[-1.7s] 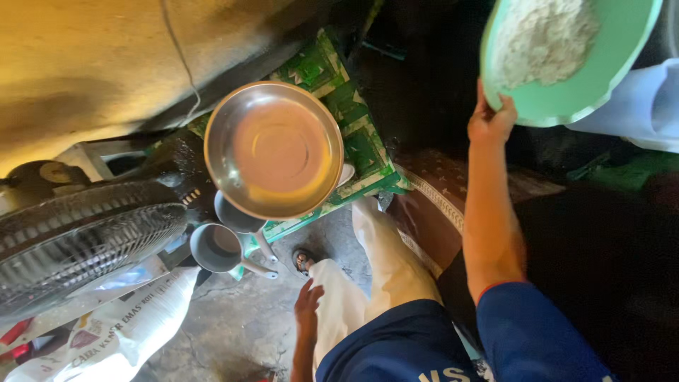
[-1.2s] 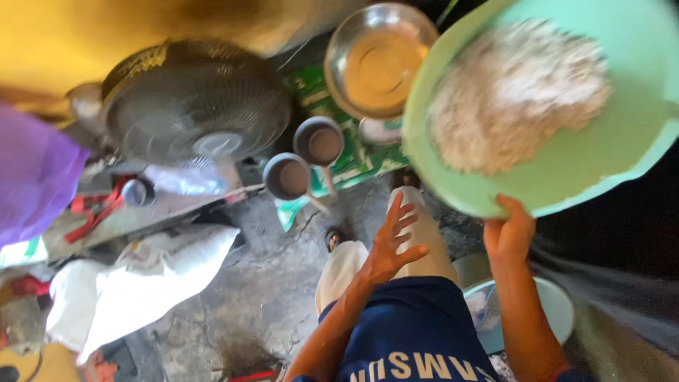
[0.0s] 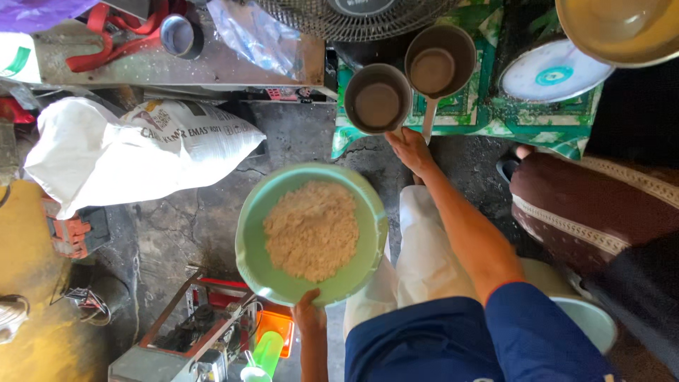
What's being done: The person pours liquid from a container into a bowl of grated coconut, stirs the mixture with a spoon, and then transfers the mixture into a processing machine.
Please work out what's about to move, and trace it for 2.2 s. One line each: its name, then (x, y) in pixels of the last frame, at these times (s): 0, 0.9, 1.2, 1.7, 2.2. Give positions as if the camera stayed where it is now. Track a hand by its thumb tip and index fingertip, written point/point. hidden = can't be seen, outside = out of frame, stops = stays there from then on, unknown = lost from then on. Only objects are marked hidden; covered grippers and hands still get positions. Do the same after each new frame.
mint green plastic basin: (311, 233) (402, 193) (394, 200) (356, 216) (321, 293)
grey dipper with handle: (378, 99) (409, 143) (425, 129) (418, 107) (362, 113)
left hand: (320, 305)/(320, 287) (375, 250)/(361, 226) (367, 262)/(355, 237) (351, 280)/(334, 263) (364, 347)/(347, 339)
right hand: (383, 132)/(394, 148) (446, 210)/(454, 203) (458, 200)/(468, 199) (442, 160)/(455, 175) (367, 132)/(380, 138)

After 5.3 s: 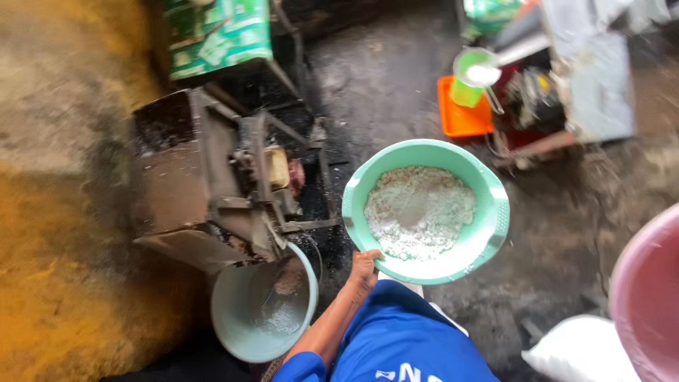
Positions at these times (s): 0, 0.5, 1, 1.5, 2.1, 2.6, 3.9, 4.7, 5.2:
mint green plastic basin: (425, 211) (272, 58) (200, 13) outside hidden hidden hidden hidden hidden
green plastic spoon: hidden hidden outside outside outside outside outside outside (626, 60)
white bowl with pink petal pattern: hidden outside outside outside outside outside (473, 4) (439, 69) (470, 161)
left hand: (388, 257)/(381, 243) (288, 115)/(282, 122) (227, 68)/(224, 68) (268, 31)/(274, 42) outside outside outside outside unknown

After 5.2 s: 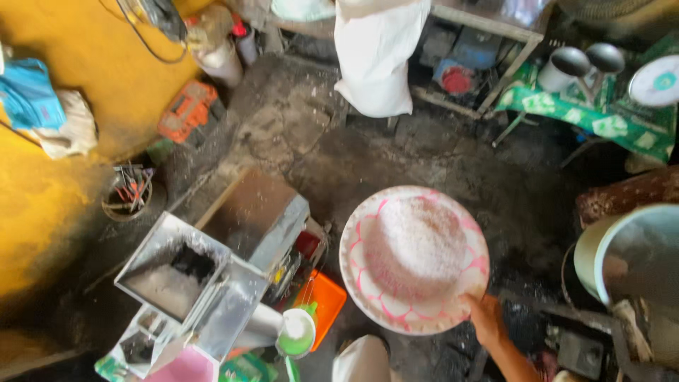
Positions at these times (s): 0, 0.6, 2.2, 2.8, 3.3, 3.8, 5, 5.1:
green plastic spoon: (234, 251) (329, 89) (362, 16) (360, 14) (363, 13) (364, 21) (367, 76) (373, 100)
white bowl with pink petal pattern: (414, 260) (463, 30) (402, 25) (422, 4) outside outside hidden hidden
right hand: (462, 301)/(471, 313) (506, 48)/(504, 34) outside outside outside outside (405, 55)/(396, 67) (402, 97)/(393, 112)

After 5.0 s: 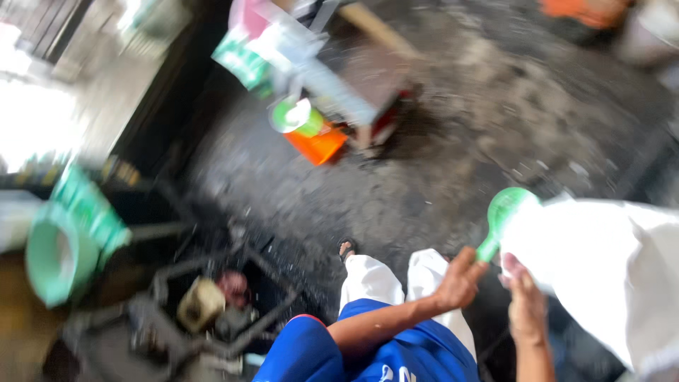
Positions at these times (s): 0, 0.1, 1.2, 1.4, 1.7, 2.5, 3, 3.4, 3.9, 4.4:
mint green plastic basin: (59, 254) (59, 254) (59, 254) (56, 241) (66, 244) (265, 129) (386, 95) (388, 83) stops
green plastic spoon: (503, 221) (457, 214) (224, 198) (221, 192) (229, 181) (335, 132) (425, 67) (383, 78) (368, 99) (397, 49)
left hand: (484, 266)/(477, 266) (446, 257)/(447, 244) (87, 235)/(90, 238) (68, 249)/(94, 252) (92, 258)/(99, 256) (239, 172)/(236, 163) (340, 131)/(342, 120) (342, 117)/(343, 110) stops
right hand: (521, 279)/(515, 266) (447, 248)/(440, 237) (235, 213)/(237, 205) (229, 207)/(231, 197) (232, 197)/(240, 191) (331, 162)/(342, 154) (434, 100)/(437, 86) (386, 108)/(386, 102) (379, 117)/(380, 115) (409, 68)/(413, 67)

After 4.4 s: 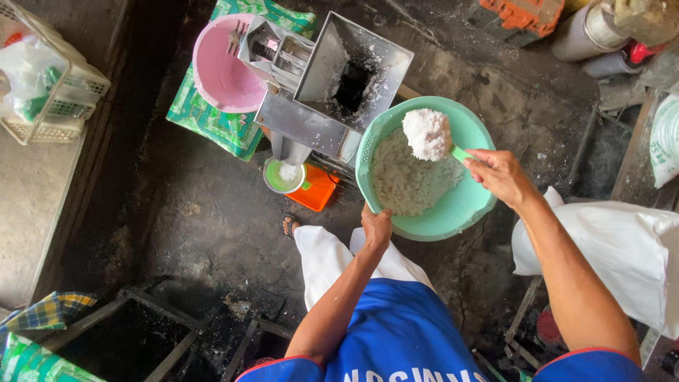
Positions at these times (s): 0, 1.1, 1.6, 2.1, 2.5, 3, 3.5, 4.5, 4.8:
mint green plastic basin: (426, 169) (431, 165) (430, 163) (430, 169) (430, 168) (429, 166) (429, 164) (436, 157) (434, 159)
green plastic spoon: (441, 142) (452, 181) (418, 193) (435, 177) (408, 102) (439, 81) (421, 166) (420, 186) (440, 173)
left hand: (390, 213)/(376, 196) (389, 207)/(374, 190) (389, 208)/(369, 189) (388, 215)/(377, 198) (394, 213)/(384, 197) (393, 210)/(384, 194) (383, 203)/(377, 190) (396, 204)/(374, 179) (396, 206)/(378, 180)
right hand: (469, 166)/(464, 158) (465, 204)/(461, 202) (429, 204)/(426, 201) (461, 196)/(454, 191) (438, 121)/(432, 115) (470, 113)/(471, 105) (442, 179)/(428, 172) (437, 202)/(430, 197) (461, 192)/(456, 187)

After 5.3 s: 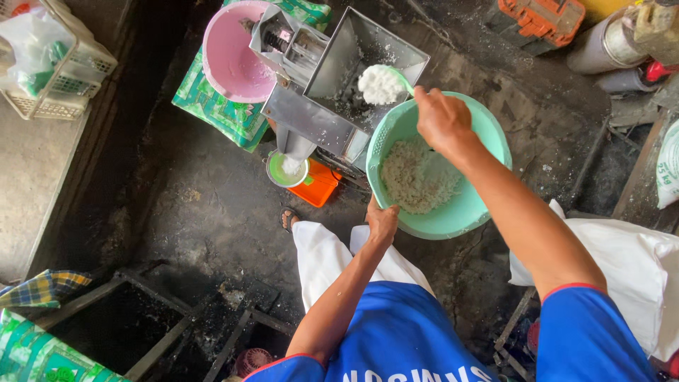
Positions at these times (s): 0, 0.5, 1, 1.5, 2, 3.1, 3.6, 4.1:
mint green plastic basin: (438, 166) (435, 166) (451, 136) (385, 73) (325, 66) (357, 26) (352, 21) (367, 19)
green plastic spoon: (396, 83) (467, 140) (476, 100) (417, 68) (371, 36) hidden (345, 7) (359, 39)
left hand: (401, 208)/(381, 184) (394, 206)/(383, 184) (380, 185)/(379, 169) (304, 116)/(303, 113) (245, 85)/(257, 75) outside outside outside
right hand: (425, 110)/(423, 103) (489, 169)/(481, 156) (507, 143)/(490, 123) (460, 103)/(449, 81) (411, 89)/(402, 65) unknown

